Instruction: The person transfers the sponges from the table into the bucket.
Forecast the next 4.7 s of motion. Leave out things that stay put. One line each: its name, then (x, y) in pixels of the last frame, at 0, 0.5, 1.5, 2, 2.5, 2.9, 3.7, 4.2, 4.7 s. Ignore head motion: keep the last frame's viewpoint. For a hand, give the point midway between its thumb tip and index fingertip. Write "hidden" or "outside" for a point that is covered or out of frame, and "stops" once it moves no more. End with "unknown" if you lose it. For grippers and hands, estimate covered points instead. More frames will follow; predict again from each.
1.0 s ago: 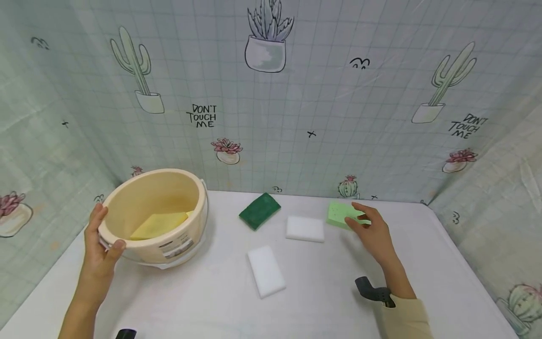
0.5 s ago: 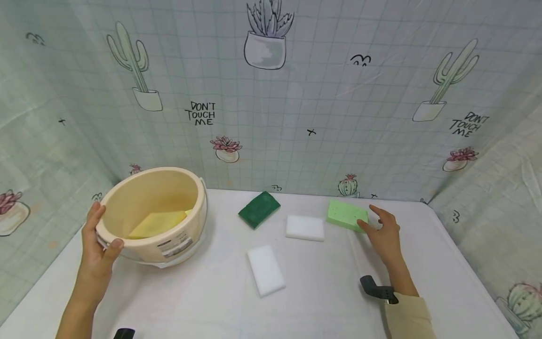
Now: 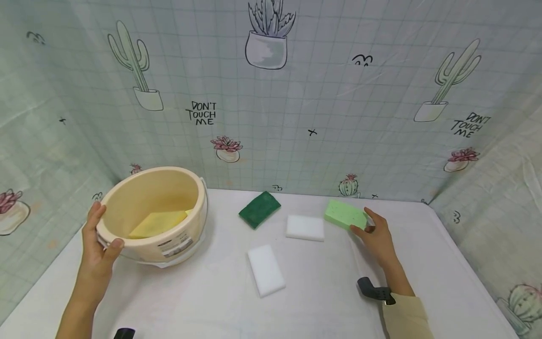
light green sponge: (346, 216) (345, 217) (330, 203) (309, 186) (273, 176) (251, 172) (208, 168) (174, 181) (164, 186)
right hand: (358, 217) (356, 225) (342, 211) (321, 196) (287, 185) (266, 180) (223, 177) (191, 186) (180, 189)

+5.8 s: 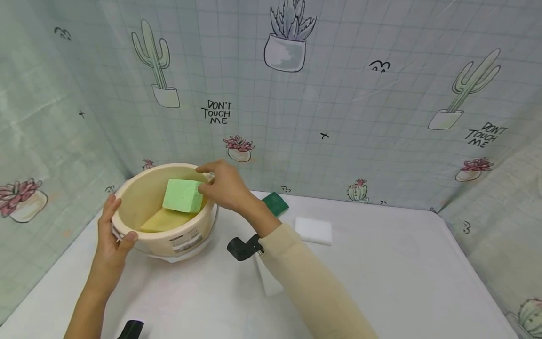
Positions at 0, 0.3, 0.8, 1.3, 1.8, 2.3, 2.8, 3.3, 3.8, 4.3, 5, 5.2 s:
dark green scouring sponge: (273, 204) (273, 204) (273, 204) (273, 204) (273, 204) (272, 209) (270, 210) (264, 216) (260, 216) stops
right hand: (197, 180) (198, 181) (228, 180) (258, 194) (274, 207) (280, 205) (278, 208) (270, 218) (267, 219) stops

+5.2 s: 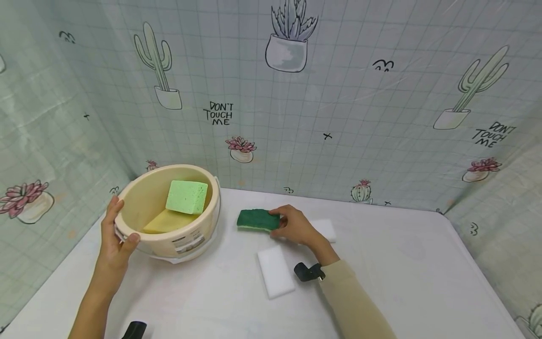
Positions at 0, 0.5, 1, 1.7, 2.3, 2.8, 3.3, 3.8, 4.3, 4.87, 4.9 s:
dark green scouring sponge: (258, 220) (259, 204) (252, 186) (219, 187) (215, 185) (212, 187) (209, 186) (206, 187) (198, 179) (193, 185) (192, 186)
right hand: (268, 224) (269, 209) (264, 193) (233, 192) (223, 192) (220, 193) (218, 193) (216, 193) (208, 184) (200, 191) (199, 192)

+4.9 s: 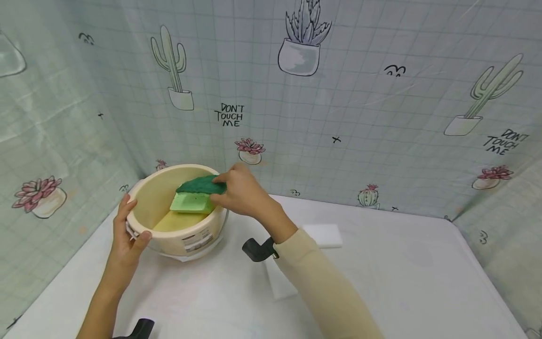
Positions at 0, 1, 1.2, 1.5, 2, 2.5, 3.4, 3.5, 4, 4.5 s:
dark green scouring sponge: (202, 186) (190, 190) stops
white sponge: (280, 279) (280, 279) (280, 279) (280, 279) (280, 279) (280, 279) (280, 279) (294, 276) (291, 278) (287, 287)
right hand: (209, 192) (193, 196) (194, 193) (214, 192) (257, 204) (279, 235) (289, 259) (290, 259) (285, 268) (284, 271)

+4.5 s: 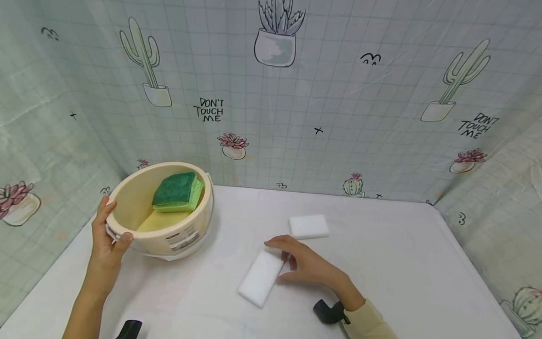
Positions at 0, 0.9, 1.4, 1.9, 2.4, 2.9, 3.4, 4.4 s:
white sponge: (261, 278) (255, 284) (250, 272) (235, 242) (207, 221) (182, 211) (165, 207) (154, 210)
right hand: (271, 264) (269, 275) (269, 267) (255, 243) (230, 223) (205, 212) (183, 205) (171, 205)

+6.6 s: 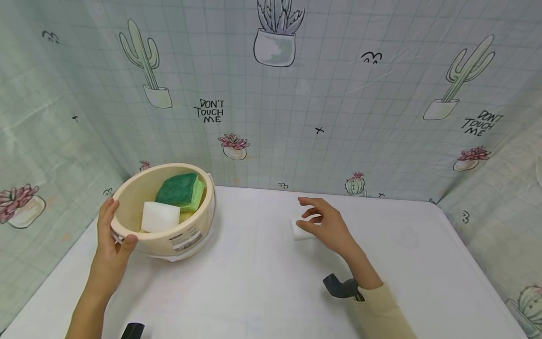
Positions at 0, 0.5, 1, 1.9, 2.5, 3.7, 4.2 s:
white sponge: (306, 228) (306, 228) (313, 227) (309, 230) (305, 225) (238, 188) (194, 183)
right hand: (297, 212) (316, 217) (318, 225) (321, 233) (318, 228) (255, 194) (215, 185)

